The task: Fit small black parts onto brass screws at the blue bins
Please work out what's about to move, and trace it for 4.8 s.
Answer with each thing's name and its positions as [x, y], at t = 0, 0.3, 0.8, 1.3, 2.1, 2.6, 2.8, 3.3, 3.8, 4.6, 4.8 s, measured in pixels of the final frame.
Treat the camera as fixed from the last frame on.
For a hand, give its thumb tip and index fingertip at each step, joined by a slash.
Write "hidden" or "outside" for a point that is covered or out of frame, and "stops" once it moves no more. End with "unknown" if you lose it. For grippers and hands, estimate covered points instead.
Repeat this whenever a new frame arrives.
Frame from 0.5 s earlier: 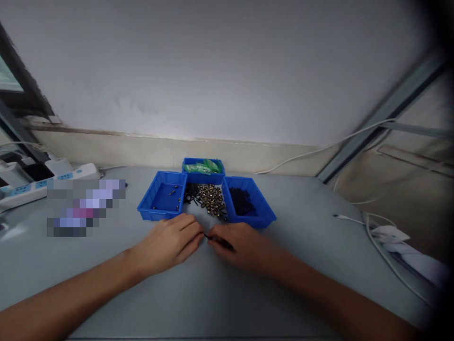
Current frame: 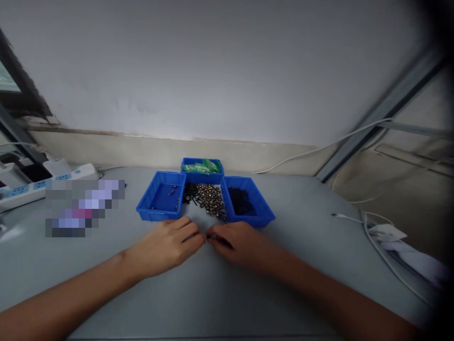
small black-sleeved screw: [206, 237] [206, 237] [206, 234] [206, 237] [206, 236] [204, 233] [211, 226] hidden hidden hidden hidden
left hand: [198, 243]/[196, 243] [203, 242]/[199, 244] [200, 238]/[199, 240] [202, 241]/[196, 244] [201, 238]/[194, 245] [196, 235]/[193, 241] [198, 235]/[203, 225] [193, 243]/[190, 248] stops
right hand: [213, 242]/[216, 246] [211, 242]/[211, 239] [214, 239]/[215, 238] [211, 243]/[218, 245] [213, 240]/[218, 244] [217, 247]/[206, 243] [226, 231]/[218, 234] [220, 209]/[211, 207] [191, 203]/[189, 203] [213, 237]/[208, 241] [214, 241]/[209, 243]

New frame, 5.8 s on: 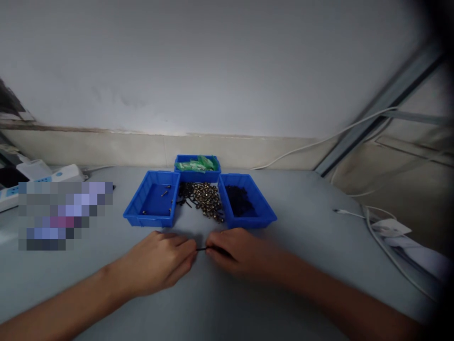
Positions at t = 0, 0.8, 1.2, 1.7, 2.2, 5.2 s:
left hand: [193, 255]/[187, 261] [198, 255]/[196, 254] [196, 259]/[200, 258] [198, 254]/[193, 255] [198, 253]/[199, 251] [165, 294]/[168, 285]

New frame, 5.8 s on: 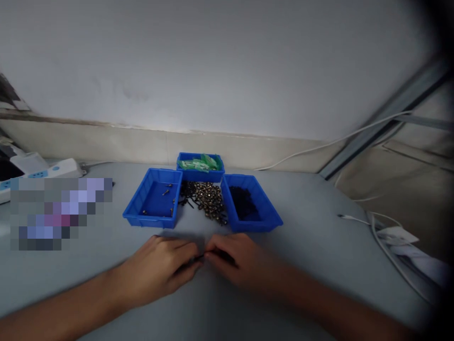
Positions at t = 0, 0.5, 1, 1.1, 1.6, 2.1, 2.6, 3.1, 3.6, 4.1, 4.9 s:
small black-sleeved screw: [201, 256] [204, 252] [203, 255] [203, 256] [205, 254] [207, 255] [205, 251] [204, 254] [204, 250] [206, 247] [210, 256]
left hand: [198, 263]/[189, 267] [196, 258]/[191, 263] [198, 261]/[198, 261] [199, 260]/[195, 261] [202, 260]/[201, 258] [200, 262]/[199, 262] [198, 255]/[194, 257] [198, 258]/[193, 262] [201, 262]/[197, 264] [199, 259]/[191, 263] [202, 266]/[209, 258]
right hand: [209, 257]/[210, 262] [214, 256]/[213, 259] [210, 258]/[210, 258] [209, 258]/[209, 258] [211, 258]/[210, 259] [213, 262]/[213, 261] [215, 258]/[209, 255] [213, 262]/[210, 262] [213, 258]/[209, 262] [213, 254]/[204, 248] [212, 260]/[213, 264]

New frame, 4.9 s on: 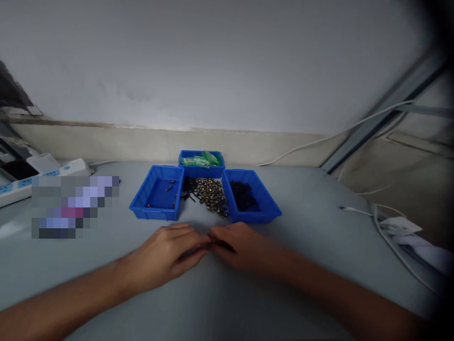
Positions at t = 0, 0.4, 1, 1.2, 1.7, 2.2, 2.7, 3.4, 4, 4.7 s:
small black-sleeved screw: [211, 243] [206, 240] [206, 242] [207, 242] [205, 242] [204, 242] [200, 242] hidden hidden hidden
left hand: [204, 251]/[211, 245] [199, 245]/[201, 241] [198, 248]/[196, 248] [201, 249]/[201, 249] [203, 250]/[207, 244] [198, 247]/[194, 250] [195, 248]/[190, 252] [196, 248]/[202, 246] [196, 254]/[193, 258] [197, 252]/[193, 257]
right hand: [213, 247]/[214, 252] [214, 243]/[213, 245] [215, 245]/[215, 247] [215, 247]/[215, 250] [211, 246]/[207, 251] [214, 245]/[214, 249] [215, 249]/[209, 247] [234, 194]/[231, 198] [223, 198]/[221, 201] [223, 199]/[219, 198]

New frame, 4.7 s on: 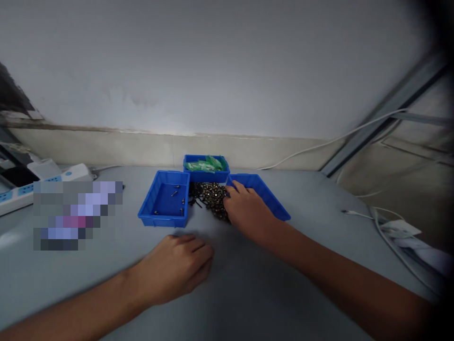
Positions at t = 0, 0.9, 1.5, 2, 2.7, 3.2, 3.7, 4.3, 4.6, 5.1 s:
small black-sleeved screw: hidden hidden [230, 228] [220, 257] [215, 252] [216, 265] [215, 250] [220, 253] [218, 249] [218, 254]
left hand: [209, 261]/[205, 266] [208, 256]/[202, 263] [208, 253]/[204, 259] [213, 264]/[208, 266] [207, 259]/[202, 262] [209, 270]/[204, 275] [210, 257]/[203, 262] [214, 259]/[215, 258] [214, 254]/[211, 255] [217, 264]/[216, 265]
right hand: [231, 205]/[226, 204] [234, 208]/[235, 208] [239, 230]/[235, 229] [230, 262]/[226, 258] [228, 255]/[227, 257] [228, 275]/[230, 279] [226, 252]/[228, 253] [224, 258]/[227, 258] [226, 253]/[226, 253] [224, 262]/[229, 266]

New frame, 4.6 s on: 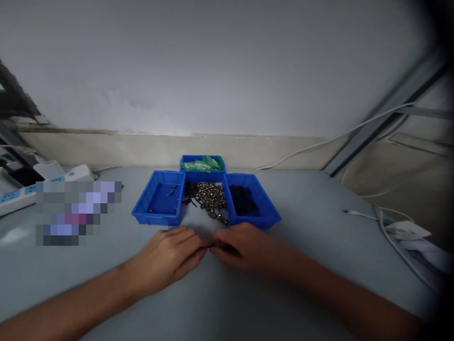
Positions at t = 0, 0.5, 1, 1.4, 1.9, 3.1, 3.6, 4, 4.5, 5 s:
small black-sleeved screw: [209, 246] [208, 251] [208, 256] [208, 245] [208, 245] [209, 251] [210, 250] [208, 247] [210, 251] [209, 243]
left hand: [203, 251]/[202, 252] [205, 261]/[205, 262] [203, 257]/[200, 262] [202, 251]/[199, 254] [201, 252]/[197, 256] [202, 259]/[204, 259] [206, 255]/[201, 256] [203, 252]/[197, 254] [206, 259]/[209, 256] [190, 248]/[213, 237]
right hand: [216, 251]/[217, 251] [214, 260]/[220, 264] [214, 264]/[213, 259] [218, 252]/[220, 253] [219, 251]/[219, 251] [215, 254]/[222, 259] [214, 254]/[220, 257] [217, 251]/[219, 253] [217, 254]/[219, 259] [214, 248]/[207, 246]

